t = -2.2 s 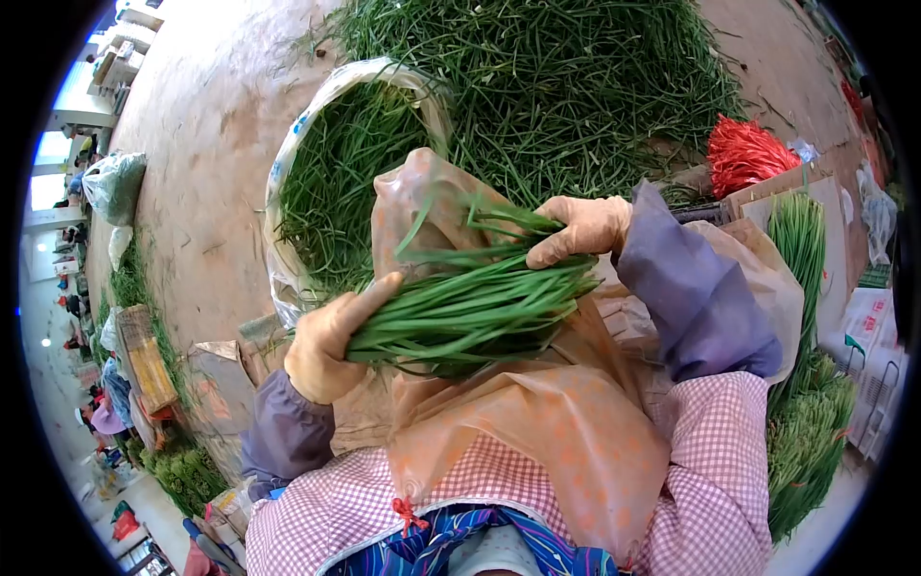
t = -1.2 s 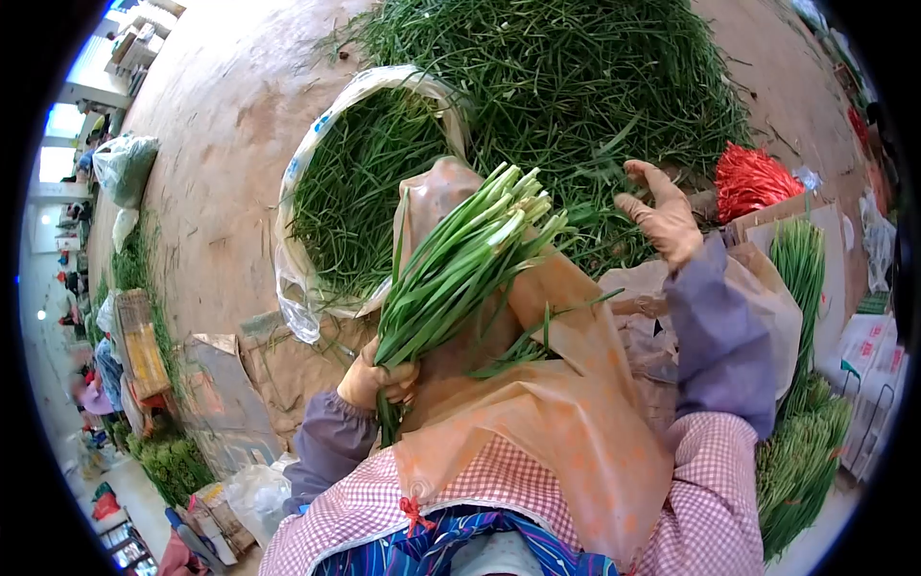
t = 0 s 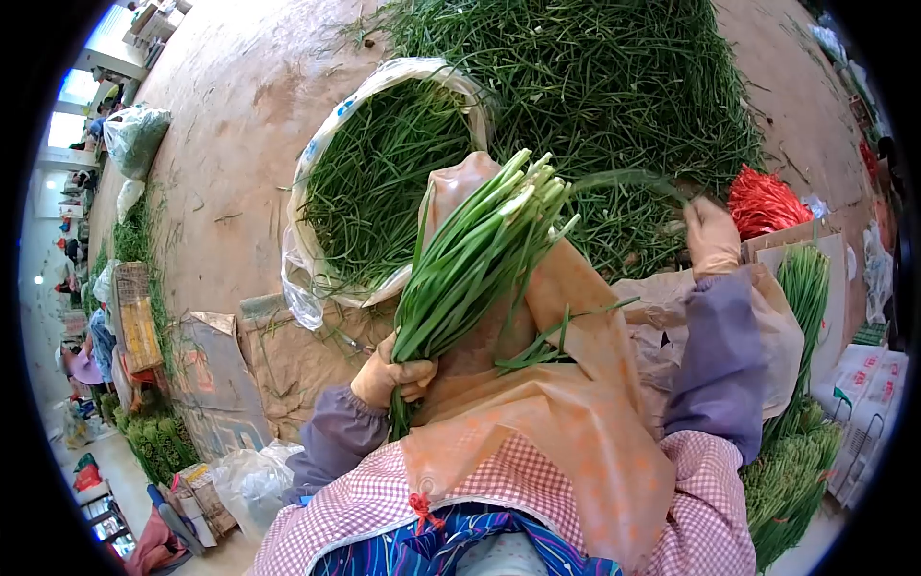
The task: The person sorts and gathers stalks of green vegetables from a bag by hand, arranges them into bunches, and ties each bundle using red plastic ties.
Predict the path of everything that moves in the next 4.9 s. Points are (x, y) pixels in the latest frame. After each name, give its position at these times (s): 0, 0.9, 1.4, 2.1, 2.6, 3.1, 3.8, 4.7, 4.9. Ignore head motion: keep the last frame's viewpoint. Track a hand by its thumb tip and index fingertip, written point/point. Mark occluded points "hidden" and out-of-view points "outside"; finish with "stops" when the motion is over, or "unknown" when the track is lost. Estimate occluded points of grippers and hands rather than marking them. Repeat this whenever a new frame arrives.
handful of green chives: (468, 262) (525, 325) (562, 320) (540, 330) (541, 327) (538, 332) (708, 215) (776, 207) (790, 259)
left hand: (429, 370)/(434, 338) (435, 410)/(449, 326) (582, 358)/(591, 291) (565, 342)/(582, 295) (550, 314)/(547, 271) (547, 307)/(547, 292) (566, 336)/(572, 333) (810, 229)/(783, 141) (816, 268)/(805, 218)
right hand: (680, 211)/(680, 201) (599, 237)/(556, 202) (635, 214)/(599, 217) (607, 234)/(566, 184) (596, 276)/(574, 238) (586, 256)/(583, 243) (797, 169)/(794, 160) (722, 302)/(799, 209) (745, 327)/(803, 272)

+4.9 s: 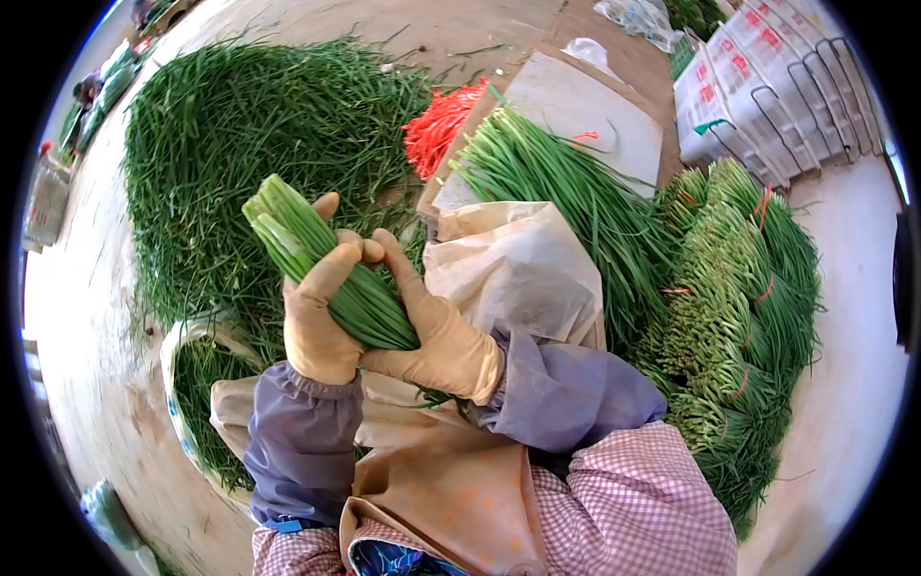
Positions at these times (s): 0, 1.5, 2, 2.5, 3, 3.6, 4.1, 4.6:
handful of green chives: (334, 274) (519, 190) (522, 192) (507, 146) (508, 157) (538, 175) (535, 179) (540, 171)
left hand: (349, 250)/(332, 203) (563, 176)/(560, 161) (564, 175)/(558, 162) (544, 131)/(537, 93) (545, 157)/(541, 129) (569, 176)/(561, 160) (562, 175)/(554, 150) (566, 176)/(560, 155)
right hand: (366, 369)/(395, 227) (617, 254)/(611, 263) (678, 252)/(667, 251) (480, 243)/(569, 151) (680, 253)/(677, 249) (687, 261)/(683, 261) (605, 255)/(614, 241) (594, 239)/(599, 232)

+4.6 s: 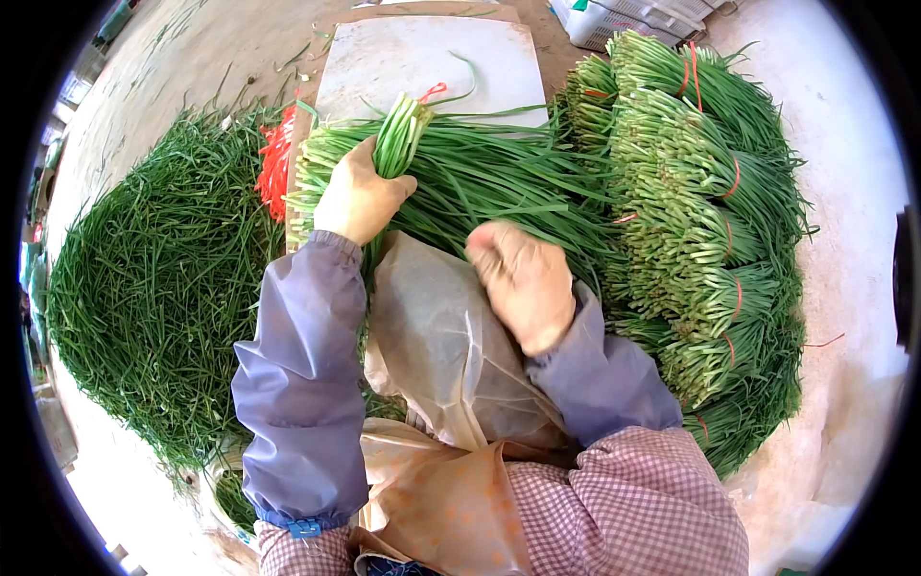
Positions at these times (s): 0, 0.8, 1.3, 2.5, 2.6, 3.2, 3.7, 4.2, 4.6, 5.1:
handful of green chives: (377, 190) (265, 215) hidden hidden hidden hidden hidden hidden hidden hidden
large bundle of green chives: (472, 176) (472, 176) (472, 176) (374, 173) (374, 175) (373, 178) (369, 178) (370, 181) (365, 191) (373, 188)
left hand: (408, 179)/(394, 151) (95, 320)/(132, 196) (375, 319)/(375, 292) (311, 237)/(323, 230) (309, 239)/(321, 227) (164, 329)/(137, 335) (295, 220)/(298, 217) (374, 333)/(372, 308) (385, 339)/(396, 317) (348, 301)/(354, 279)
right hand: (472, 255)/(474, 242) (319, 353)/(307, 200) (424, 232)/(408, 145) (347, 249)/(341, 226) (345, 247)/(343, 222) (353, 234)/(352, 215) (352, 241)/(346, 219) (359, 229)/(346, 200) (349, 260)/(348, 202) (376, 245)/(346, 201)

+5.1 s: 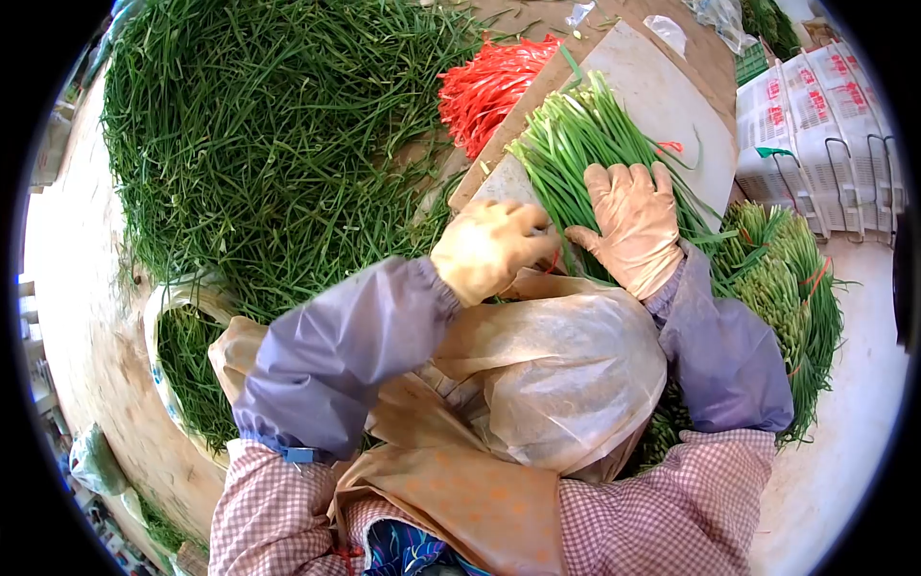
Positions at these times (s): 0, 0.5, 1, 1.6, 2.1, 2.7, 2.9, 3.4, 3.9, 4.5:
large bundle of green chives: (602, 180) (624, 181) (624, 189) (624, 189) (607, 188) (605, 204) (602, 205) (606, 204) (610, 191) (599, 209)
red plastic tie: (669, 147) (530, 252) (486, 183) (495, 208) (574, 244) (611, 160) (607, 167) (613, 178) (596, 229) (605, 231)
left hand: (525, 256)/(552, 244) (541, 235)/(550, 230) (528, 198)/(537, 200) (531, 213)/(536, 210) (585, 240)/(593, 231) (622, 176)/(616, 175) (622, 173)/(616, 171) (621, 182)/(619, 174) (512, 81)/(521, 66) (481, 87)/(514, 78)
right hand: (580, 229)/(597, 176) (595, 223)/(615, 178) (676, 165)/(679, 166) (644, 143)/(650, 144) (636, 159)/(638, 147) (620, 164)/(623, 151) (618, 173)/(620, 159) (638, 171)/(638, 163) (609, 273)/(628, 258) (606, 266)/(620, 251)

